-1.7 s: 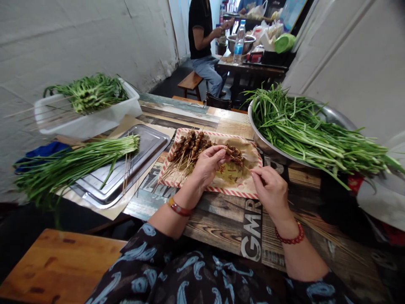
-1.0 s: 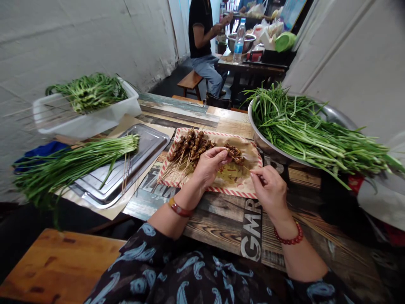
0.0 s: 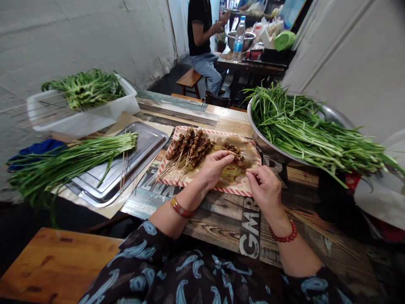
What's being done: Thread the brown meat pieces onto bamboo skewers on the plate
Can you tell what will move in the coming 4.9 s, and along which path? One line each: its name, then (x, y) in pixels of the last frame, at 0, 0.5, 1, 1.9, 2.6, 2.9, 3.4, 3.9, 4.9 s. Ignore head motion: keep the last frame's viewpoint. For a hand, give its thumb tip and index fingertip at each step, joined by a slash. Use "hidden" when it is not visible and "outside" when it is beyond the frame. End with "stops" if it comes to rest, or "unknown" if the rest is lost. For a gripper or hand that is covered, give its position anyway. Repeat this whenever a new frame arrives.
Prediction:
bamboo skewer with brown meat: (237, 159) (238, 158) (235, 159) (258, 149) (259, 148) (258, 150) (253, 153) (245, 157) (237, 156)
brown meat piece: hidden hidden hidden (227, 149) (221, 141) (230, 146) (227, 145) (223, 144) (218, 144)
left hand: (235, 156)/(234, 154) (243, 166)/(244, 158) (238, 160)/(239, 156) (230, 152)/(227, 151) (226, 148)/(224, 139) (233, 151)/(229, 144) (227, 149)/(227, 142) (223, 148)/(218, 143) (218, 143)/(216, 138)
right hand: (250, 172)/(246, 176) (249, 171)/(249, 172) (249, 171)/(248, 174) (268, 164)/(265, 165) (270, 164)/(267, 164) (267, 164)/(264, 164) (263, 165)/(261, 166) (257, 169)/(255, 170) (254, 171)/(252, 172)

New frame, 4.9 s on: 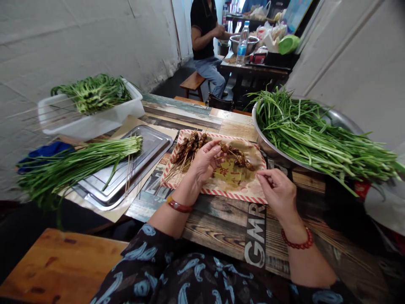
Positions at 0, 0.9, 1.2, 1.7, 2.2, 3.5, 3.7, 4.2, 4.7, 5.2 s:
brown meat piece: (223, 148) (223, 147) (224, 146) (226, 148) (228, 149) stops
left hand: (224, 148)/(222, 142) (225, 149)/(219, 144) (225, 149)/(219, 145) (227, 150)/(221, 144) (228, 151)/(223, 148) (233, 153)/(231, 145) (232, 153)/(233, 148) (229, 151)/(226, 148) stops

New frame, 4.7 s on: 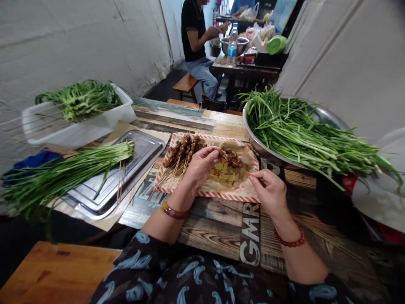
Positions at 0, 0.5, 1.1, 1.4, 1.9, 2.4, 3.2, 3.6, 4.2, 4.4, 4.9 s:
bamboo skewer with brown meat: (236, 162) (235, 162) (235, 161) (234, 161) (231, 162) (233, 163) (232, 163) (230, 162) (232, 165) (232, 164) (227, 164)
left hand: (220, 153)/(219, 150) (220, 153)/(220, 151) (222, 153)/(222, 147) (238, 168)/(239, 162) (234, 164)/(240, 159) (239, 170)/(241, 164) (226, 157)/(222, 160) (226, 158)/(224, 157) (231, 161)/(229, 161) (230, 160)/(231, 159) (215, 147)/(219, 145)
right hand: (252, 176)/(249, 179) (251, 177)/(248, 180) (251, 175)/(248, 177) (249, 176)/(245, 177) (245, 178)/(241, 178) (247, 178)/(243, 179) (250, 178)/(244, 180) (243, 179)/(241, 182) (241, 178)/(240, 182) (242, 178)/(242, 181) (239, 180)/(238, 184)

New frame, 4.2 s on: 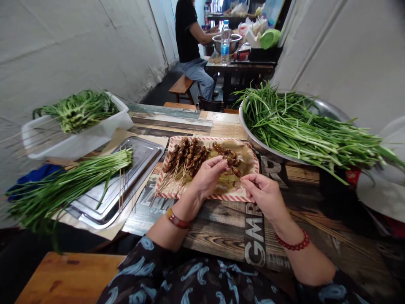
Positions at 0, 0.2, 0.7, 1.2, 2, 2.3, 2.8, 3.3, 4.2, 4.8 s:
bamboo skewer with brown meat: (231, 166) (231, 165) (226, 166) (227, 166) (231, 165) (226, 164) (228, 161) (232, 158) (225, 171) (230, 149)
left hand: (229, 163)/(228, 162) (229, 162)/(229, 160) (212, 150)/(217, 147) (217, 153)/(218, 152) (229, 161)/(234, 161) (222, 156)/(225, 155) (231, 163)/(230, 163) (227, 158)/(227, 153) (230, 209)/(241, 201) (189, 157)/(196, 152)
right hand: (241, 179)/(240, 183) (242, 179)/(242, 181) (239, 181)/(239, 185) (238, 180)/(238, 184) (240, 179)/(240, 180) (239, 181)/(239, 181) (242, 180)/(240, 182) (246, 176)/(242, 179) (225, 193)/(227, 190) (243, 171)/(243, 169)

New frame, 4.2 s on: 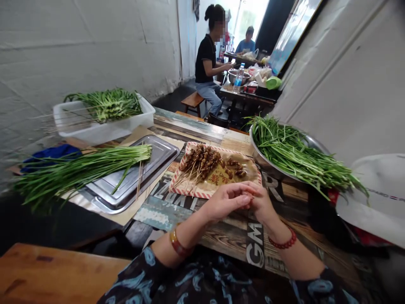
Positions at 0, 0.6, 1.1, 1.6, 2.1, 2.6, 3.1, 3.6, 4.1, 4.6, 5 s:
bamboo skewer with brown meat: (240, 174) (246, 157) (259, 154) (256, 158) (243, 165) stops
left hand: (252, 197)/(258, 195) (220, 156)/(222, 154) (232, 160)/(231, 159) (232, 160)/(233, 158) (233, 153)/(228, 151) (229, 166)/(229, 154) (226, 157)/(225, 155) (224, 154)/(224, 155) (230, 162)/(227, 160) (230, 166)/(231, 163) (229, 165)/(230, 162)
right hand: (240, 191)/(239, 191) (256, 175)/(255, 175) (267, 178)/(265, 178) (266, 178)/(262, 178) (260, 182)/(256, 182) stops

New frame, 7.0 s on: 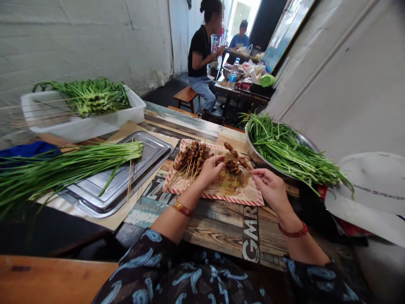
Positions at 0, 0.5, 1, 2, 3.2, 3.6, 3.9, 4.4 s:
bamboo skewer with brown meat: (240, 160) (225, 166) (211, 172) (208, 167) stops
left hand: (225, 164)/(227, 158) (235, 170)/(240, 161) (224, 160)/(225, 148) (218, 171)/(215, 159) (259, 207)/(267, 197) (260, 211)/(272, 204) (249, 204)/(261, 196) (205, 174)/(216, 157)
right hand: (253, 175)/(252, 174) (224, 179)/(223, 175) (196, 177)/(195, 172) (263, 206)/(262, 202) (267, 211)/(263, 210) (265, 213)/(263, 211) (268, 213)/(267, 214) (274, 211)/(272, 209)

